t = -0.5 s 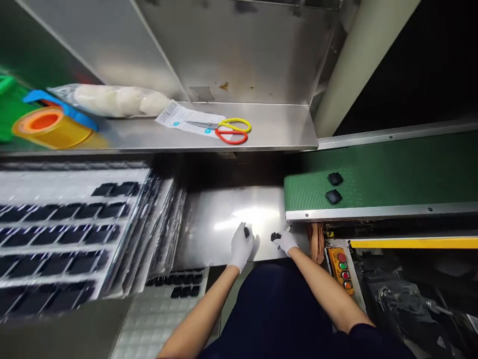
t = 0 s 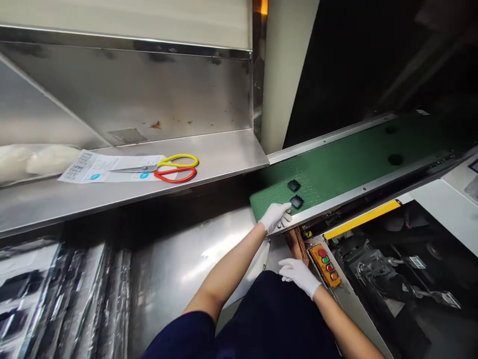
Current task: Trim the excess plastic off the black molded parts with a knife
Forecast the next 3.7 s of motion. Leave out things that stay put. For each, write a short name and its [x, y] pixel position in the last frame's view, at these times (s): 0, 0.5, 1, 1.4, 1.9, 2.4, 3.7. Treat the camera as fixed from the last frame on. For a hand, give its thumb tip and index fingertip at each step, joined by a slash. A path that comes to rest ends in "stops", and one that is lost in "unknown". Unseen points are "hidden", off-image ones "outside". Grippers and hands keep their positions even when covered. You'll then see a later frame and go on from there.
black molded part: [297, 201] [341, 261] [383, 308] [377, 302] [462, 299] hidden hidden
black molded part: [294, 185] [294, 185] [295, 188] [315, 196] [350, 276] [360, 273] [373, 289]
left hand: [290, 204]/[291, 213] [347, 254]/[335, 260] [292, 185]/[292, 191] [311, 196]/[307, 206] [348, 269]/[337, 288] [358, 267]/[347, 287] [317, 273]/[317, 285]
right hand: [276, 267]/[276, 264] [344, 257]/[339, 246] [394, 308]/[359, 286] [380, 303]/[354, 283] [457, 303]/[452, 290] [440, 297]/[440, 283] [372, 289]/[362, 275]

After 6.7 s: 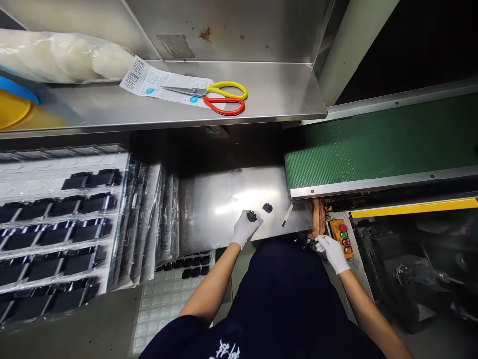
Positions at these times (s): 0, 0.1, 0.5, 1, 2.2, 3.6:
black molded part: [252, 215] [257, 217] [352, 276] [357, 269] [280, 239] [256, 224]
black air blow gun: [314, 242] [317, 243] [362, 262] hidden [323, 255] [326, 256]
left hand: [261, 218]/[257, 215] [266, 221]/[261, 217] [348, 280]/[346, 267] [375, 276]/[357, 252] [280, 247]/[277, 242] [260, 221]/[256, 220]
right hand: [317, 234]/[315, 241] [323, 238]/[321, 243] [357, 249]/[350, 251] unknown

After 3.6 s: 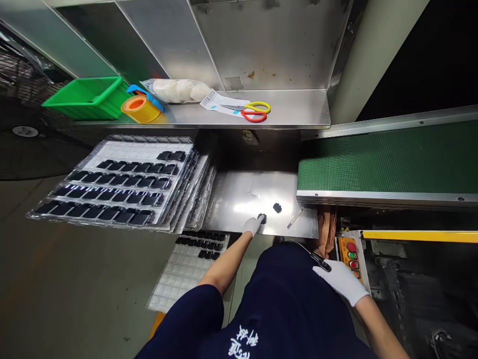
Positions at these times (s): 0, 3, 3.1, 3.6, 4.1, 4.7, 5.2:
black molded part: [277, 207] [277, 225] [276, 226] [278, 231] [306, 243] [344, 261] [327, 264]
black air blow gun: [320, 261] [329, 259] [330, 258] [313, 245] hidden hidden hidden
left hand: [266, 216]/[263, 216] [279, 218]/[281, 223] [277, 219]/[280, 223] [276, 224]/[287, 233] [310, 234]/[314, 251] [349, 254]/[348, 278] [331, 276]/[330, 280]
right hand: [315, 267]/[322, 277] [324, 262]/[325, 264] [324, 260]/[324, 261] [305, 242]/[305, 240] unknown

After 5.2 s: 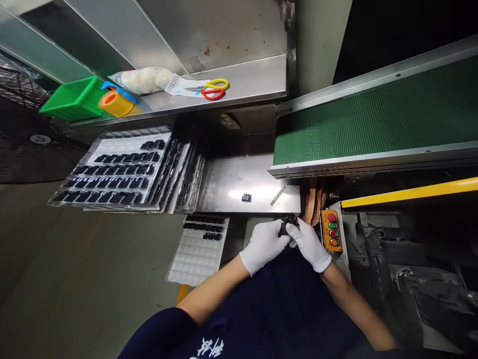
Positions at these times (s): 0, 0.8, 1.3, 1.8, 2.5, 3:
black molded part: [288, 226] [246, 201] [222, 187] [213, 195] [209, 188] [210, 189]
left hand: [285, 234]/[284, 238] [250, 214]/[244, 223] [222, 191]/[221, 202] [215, 195]/[216, 202] [200, 177]/[200, 192] [204, 178]/[199, 193]
right hand: [287, 222]/[289, 232] [238, 208]/[255, 218] [219, 196]/[227, 202] [198, 199]/[206, 189] [220, 192]/[208, 185] [219, 188]/[215, 184]

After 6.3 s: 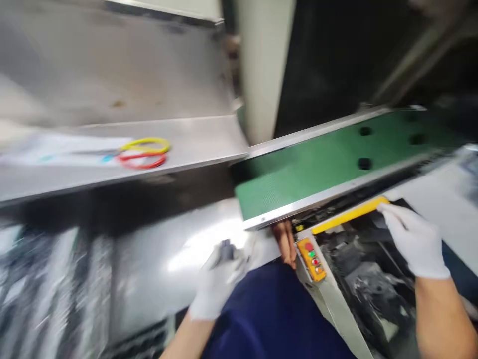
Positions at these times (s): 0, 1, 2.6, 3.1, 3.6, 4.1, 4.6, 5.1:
black molded part: [364, 164] [364, 164] [364, 164] [336, 179] [298, 199] [240, 285] [213, 295] [177, 320]
slim trimming knife: [251, 245] [251, 245] [251, 245] [251, 245] [251, 245] [251, 245] [254, 255] [258, 267]
right hand: [391, 215]/[385, 207] [186, 307]/[208, 297] outside [353, 165]/[360, 164] [300, 187]/[288, 191] [246, 295]/[241, 288] unknown

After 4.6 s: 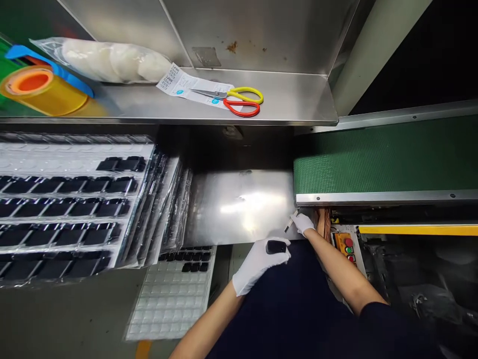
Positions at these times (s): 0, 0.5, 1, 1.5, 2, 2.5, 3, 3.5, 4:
black molded part: [276, 246] [258, 252] [275, 279] [278, 286] [281, 284] [280, 281] [273, 283] [270, 287] [268, 281]
slim trimming knife: [296, 227] [300, 240] [304, 256] [296, 260] [296, 261] [294, 263] [300, 264] [289, 269] [318, 250]
left hand: [291, 258]/[291, 247] [270, 269]/[278, 253] [286, 313]/[294, 293] [291, 327]/[299, 303] [294, 319]/[300, 300] [294, 317]/[297, 298] [285, 318]/[292, 300] [282, 325]/[289, 304] [283, 310]/[284, 276]

